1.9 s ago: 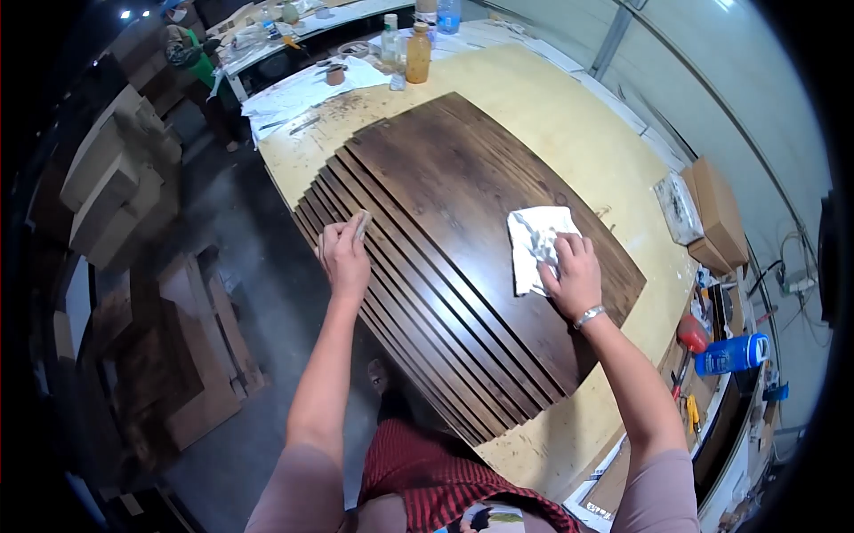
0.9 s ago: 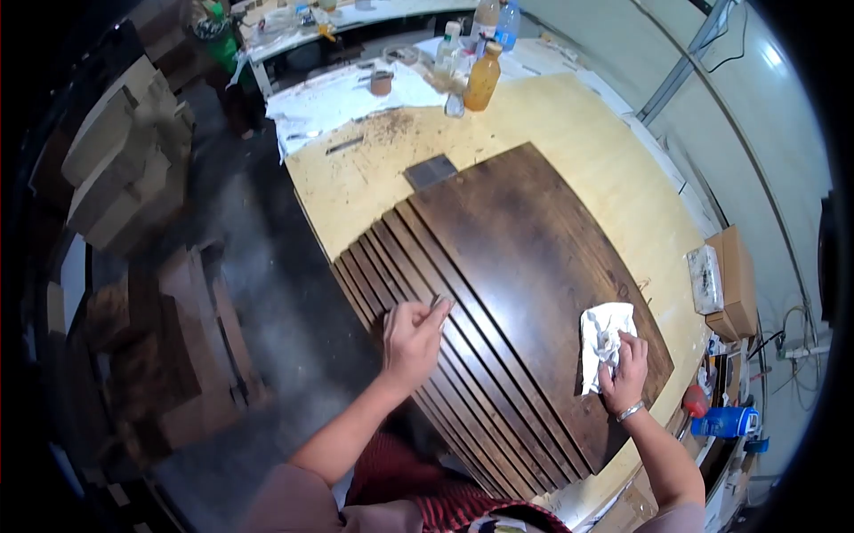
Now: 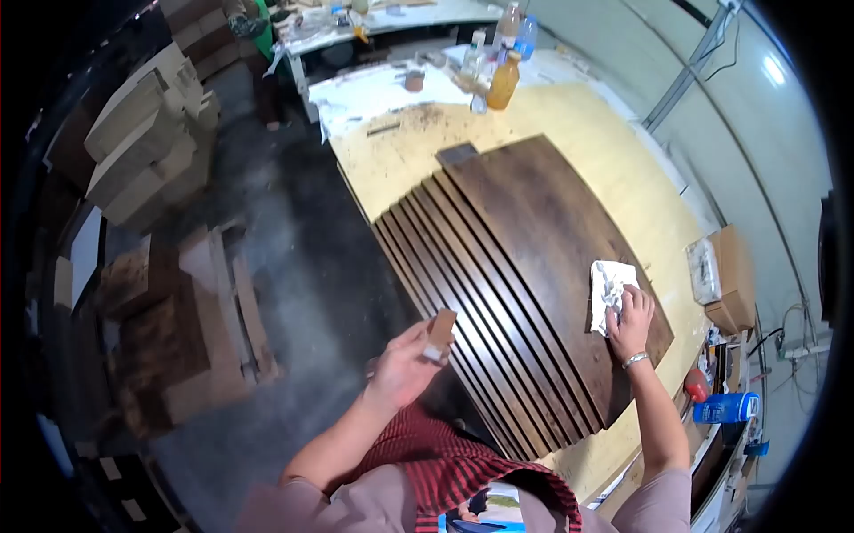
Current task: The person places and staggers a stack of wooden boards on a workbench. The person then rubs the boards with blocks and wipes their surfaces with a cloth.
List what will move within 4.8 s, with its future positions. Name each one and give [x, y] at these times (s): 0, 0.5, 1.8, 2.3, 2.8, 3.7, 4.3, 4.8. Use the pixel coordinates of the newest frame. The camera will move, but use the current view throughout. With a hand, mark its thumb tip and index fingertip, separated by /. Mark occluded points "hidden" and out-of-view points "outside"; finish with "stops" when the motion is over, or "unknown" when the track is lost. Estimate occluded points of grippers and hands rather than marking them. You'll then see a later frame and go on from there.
small brown and grey sanding block: [439, 334] [355, 258] [376, 99] [395, 80] [407, 75] stops
flat metal scraper blade: [411, 75] [411, 75] [409, 74] [406, 58] [406, 62] stops
left hand: [424, 334]/[439, 317] [343, 260]/[351, 256] [402, 79]/[403, 80] [406, 60]/[406, 60] [400, 63]/[399, 63] [391, 69]/[391, 70] stops
right hand: [613, 312]/[624, 290] [351, 264]/[351, 256] [373, 100]/[374, 101] [397, 80]/[396, 82] [411, 77]/[405, 77] unknown

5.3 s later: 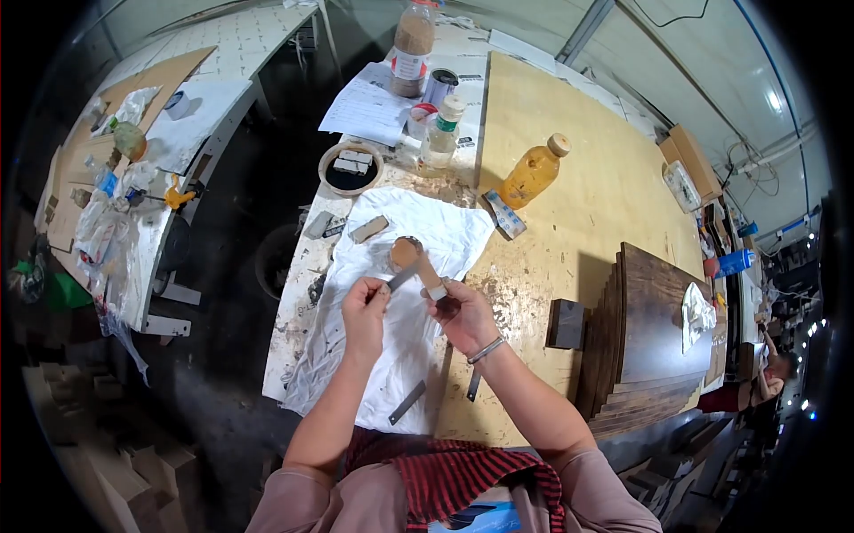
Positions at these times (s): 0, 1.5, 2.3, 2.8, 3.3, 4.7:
white wiping cloth: [695, 314] [695, 314] [695, 314] [698, 320] [697, 326] [699, 337]
small brown and grey sanding block: [431, 278] [439, 291] [455, 330] [552, 378] [626, 403] [674, 406]
flat metal scraper blade: [403, 276] [397, 254] stops
left hand: [385, 288]/[386, 289] [382, 267]/[380, 266] [446, 340]/[451, 315] [550, 384]/[553, 363] [629, 410]/[623, 404] [673, 411]/[673, 411]
right hand: [447, 282]/[431, 282] [455, 300]/[441, 300] [532, 350]/[516, 355] [695, 313]/[708, 293] [692, 328]/[696, 314] [694, 343]/[695, 328]

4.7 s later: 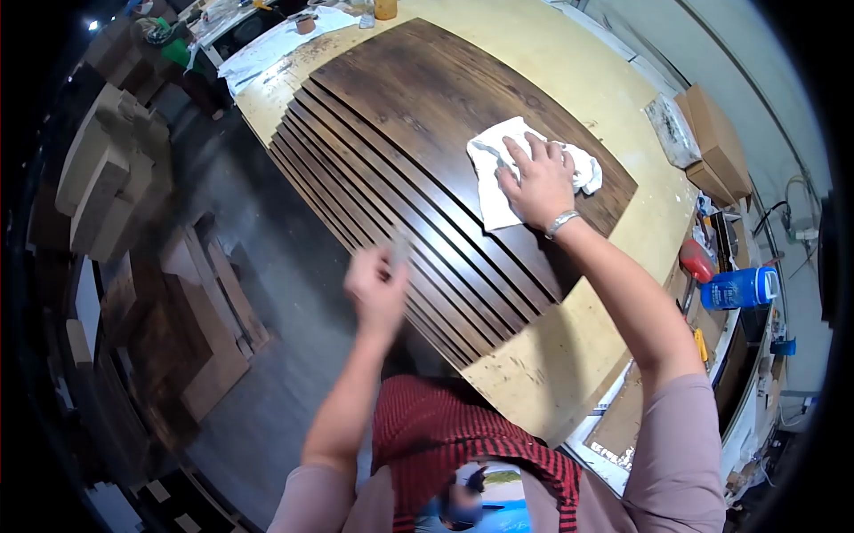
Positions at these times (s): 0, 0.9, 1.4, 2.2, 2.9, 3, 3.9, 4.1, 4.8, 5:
white wiping cloth: [523, 169] [527, 170] [538, 175] [548, 193] stops
small brown and grey sanding block: [399, 249] [440, 294] [278, 125] [293, 159] [261, 138] [276, 155] [274, 158] [351, 251] [414, 325] [435, 344]
left hand: [397, 264]/[391, 256] [436, 302]/[433, 285] [277, 131]/[273, 124] [289, 163]/[287, 145] [264, 148]/[260, 136] [279, 164]/[275, 149] [277, 166]/[271, 150] [349, 268]/[346, 244] [411, 338]/[406, 315] [436, 351]/[431, 332]
right hand: [505, 170]/[511, 142] [509, 171]/[511, 144] [516, 175]/[511, 141] [522, 178]/[513, 140] [523, 178]/[515, 141] [523, 179]/[516, 141] [527, 178]/[517, 141] [527, 176]/[518, 141] [524, 209]/[524, 179] [525, 208]/[524, 179]

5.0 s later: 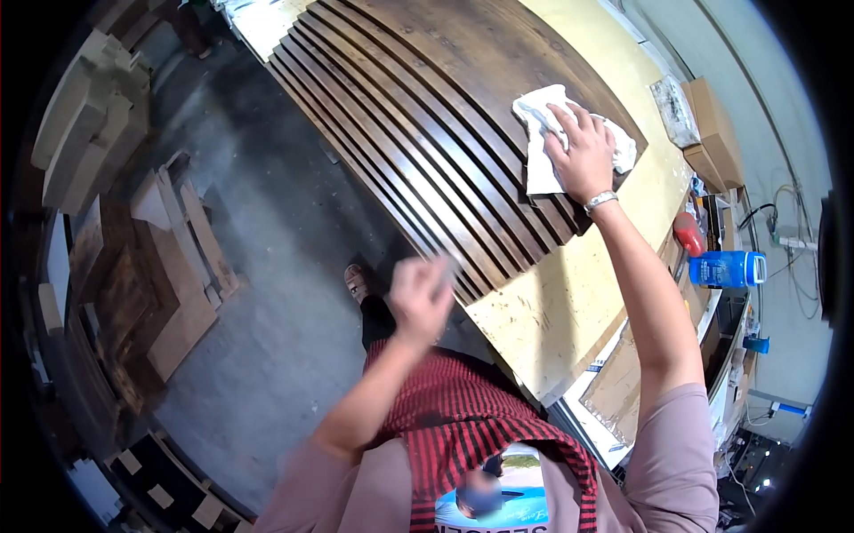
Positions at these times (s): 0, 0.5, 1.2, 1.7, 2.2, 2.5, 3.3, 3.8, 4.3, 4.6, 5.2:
small brown and grey sanding block: [444, 273] [468, 305] [512, 303] [436, 233] [453, 299] [433, 263] [282, 83] [395, 208] [327, 122] [272, 61] [286, 26]
left hand: [444, 282]/[442, 258] [467, 315]/[471, 293] [508, 315]/[514, 294] [437, 244]/[431, 221] [455, 312]/[451, 291] [431, 273]/[426, 250] [284, 90]/[278, 75] [392, 219]/[391, 192] [327, 130]/[321, 108] [272, 66]/[267, 55] [282, 29]/[282, 20]
right hand: [551, 135]/[552, 108] [552, 135]/[554, 111] [551, 135]/[554, 111] [551, 135]/[555, 111] [551, 135]/[554, 112] [552, 135]/[555, 111] [560, 143]/[557, 109] stops

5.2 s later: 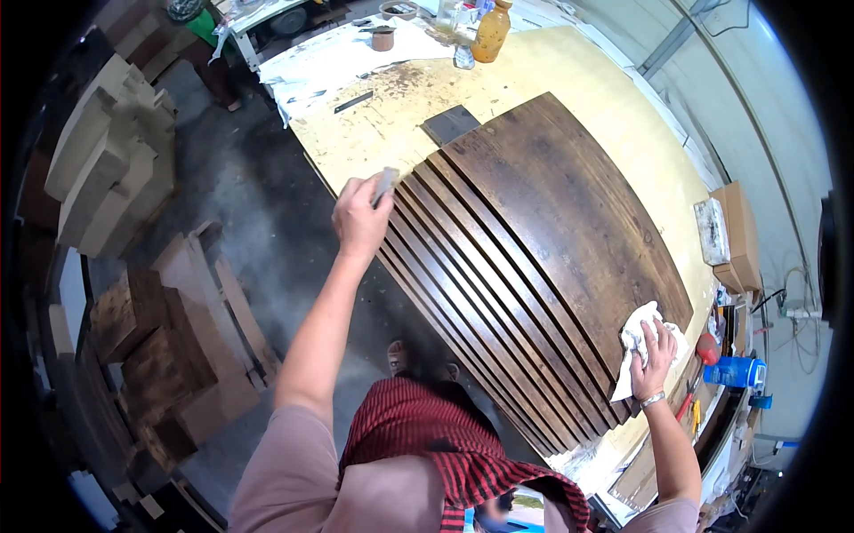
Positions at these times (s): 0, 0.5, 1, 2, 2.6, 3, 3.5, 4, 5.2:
white wiping cloth: [645, 348] [645, 348] [645, 348] [474, 199] [460, 253] [408, 230] [437, 271] [511, 392] [504, 383]
small brown and grey sanding block: [384, 185] [357, 224] [321, 80] [333, 71] stops
left hand: [382, 193]/[380, 177] [355, 234]/[350, 219] [320, 84]/[316, 80] [508, 225]/[523, 186] [492, 277]/[492, 247] [420, 228]/[414, 212] [452, 302]/[451, 280] [552, 437]/[560, 426] [554, 402]/[561, 397]
right hand: [637, 358]/[644, 325] [639, 354]/[646, 321] [598, 287]/[610, 253] [624, 304]/[634, 270] [625, 302]/[636, 273] [626, 301]/[636, 271] [625, 300]/[636, 272] [621, 321]/[634, 289] [624, 325]/[637, 294]

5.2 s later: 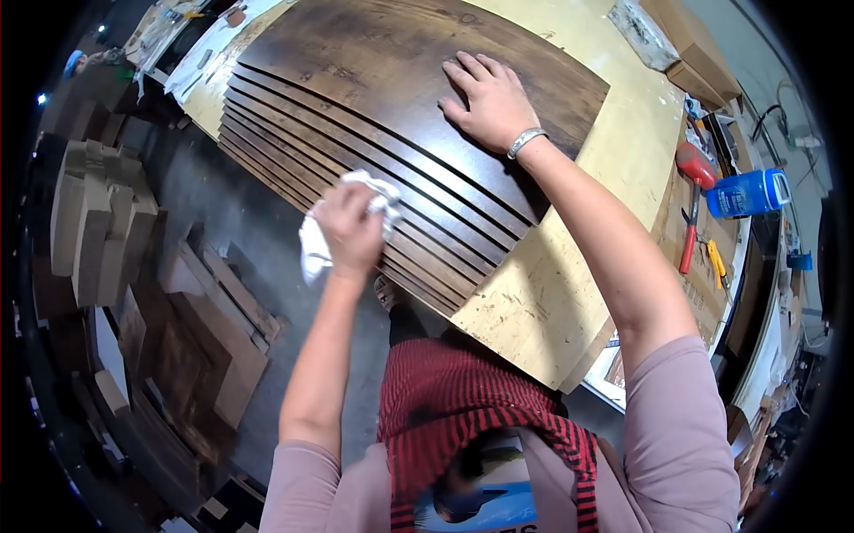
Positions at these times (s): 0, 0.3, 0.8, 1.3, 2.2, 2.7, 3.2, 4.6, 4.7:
white wiping cloth: [350, 221] [436, 282] [462, 271] [335, 259] [278, 188] [205, 122] [225, 128] [226, 110] [230, 113]
left hand: [390, 219]/[389, 208] [471, 282]/[471, 274] [498, 303]/[515, 291] [357, 275]/[363, 265] [295, 190]/[290, 173] [209, 113]/[206, 107] [232, 124]/[226, 124] [221, 97]/[218, 95] [231, 102]/[228, 100]

